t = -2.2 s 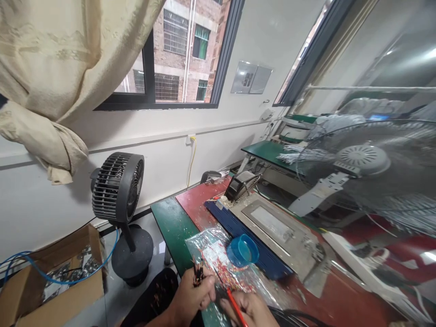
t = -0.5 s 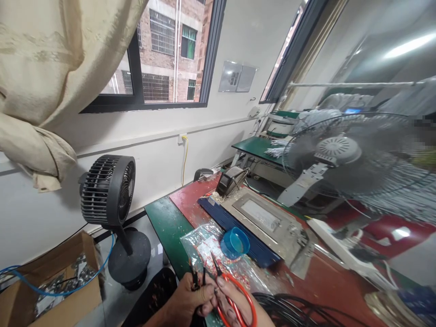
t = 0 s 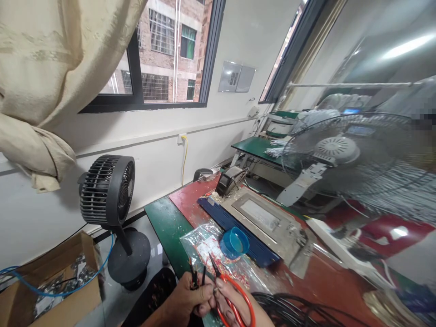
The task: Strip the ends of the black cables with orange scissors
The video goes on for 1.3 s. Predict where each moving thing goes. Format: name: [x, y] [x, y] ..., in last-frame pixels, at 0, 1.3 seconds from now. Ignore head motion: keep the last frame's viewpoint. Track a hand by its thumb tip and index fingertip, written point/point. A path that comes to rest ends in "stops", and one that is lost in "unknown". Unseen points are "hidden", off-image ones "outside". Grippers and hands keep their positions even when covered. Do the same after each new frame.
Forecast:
orange-handled scissors: [228, 290] [261, 269]
bunch of black cables: [196, 282] [188, 279]
left hand: [213, 285]/[213, 303] [195, 262]/[203, 270]
right hand: [216, 276]/[223, 313] [240, 260]/[240, 251]

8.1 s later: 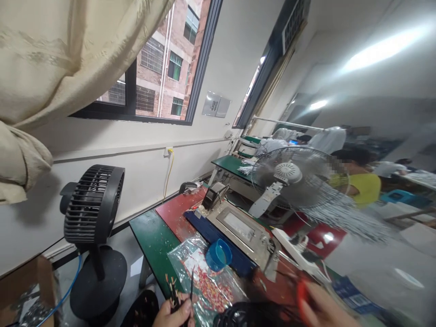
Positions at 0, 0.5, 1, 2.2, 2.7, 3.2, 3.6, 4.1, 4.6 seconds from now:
orange-handled scissors: hidden hidden [232, 292] hidden hidden [228, 299] [237, 293] [235, 299] [234, 303]
bunch of black cables: hidden [184, 311] [174, 305] [190, 286] [192, 284] [194, 285] [195, 291] [200, 296] [201, 297]

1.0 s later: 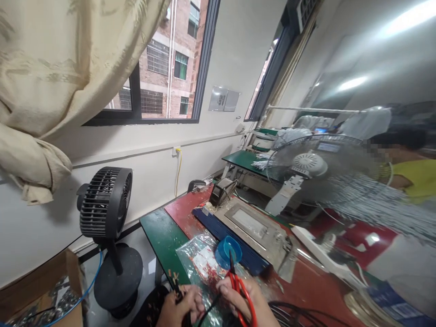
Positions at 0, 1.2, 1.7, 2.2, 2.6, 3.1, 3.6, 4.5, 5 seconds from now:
orange-handled scissors: [238, 288] hidden hidden [236, 296] [244, 290] [242, 296] [241, 300] [241, 304] [242, 308]
bunch of black cables: [180, 297] [196, 280] [198, 279] [200, 280] [200, 285] [204, 291] [206, 291] [205, 293] [205, 296]
left hand: [194, 290]/[200, 296] [214, 272]/[213, 285] [218, 275]/[213, 287] [220, 277]/[217, 286] [224, 287]/[222, 294] [227, 293]/[227, 310] [227, 296]/[229, 317] [226, 304]/[227, 317] [228, 309]/[229, 318]

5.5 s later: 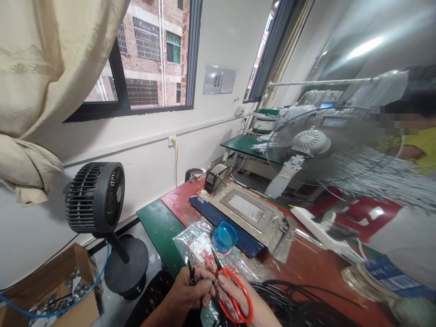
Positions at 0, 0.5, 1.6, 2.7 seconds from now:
bunch of black cables: [192, 277] [192, 275] [190, 275] [185, 285]
left hand: [214, 279]/[215, 293] [212, 276]/[214, 283] [211, 275]/[214, 278] [197, 265]/[199, 272]
right hand: [218, 270]/[217, 295] [217, 268]/[217, 292] [212, 270]/[215, 294] [229, 267]/[226, 257]

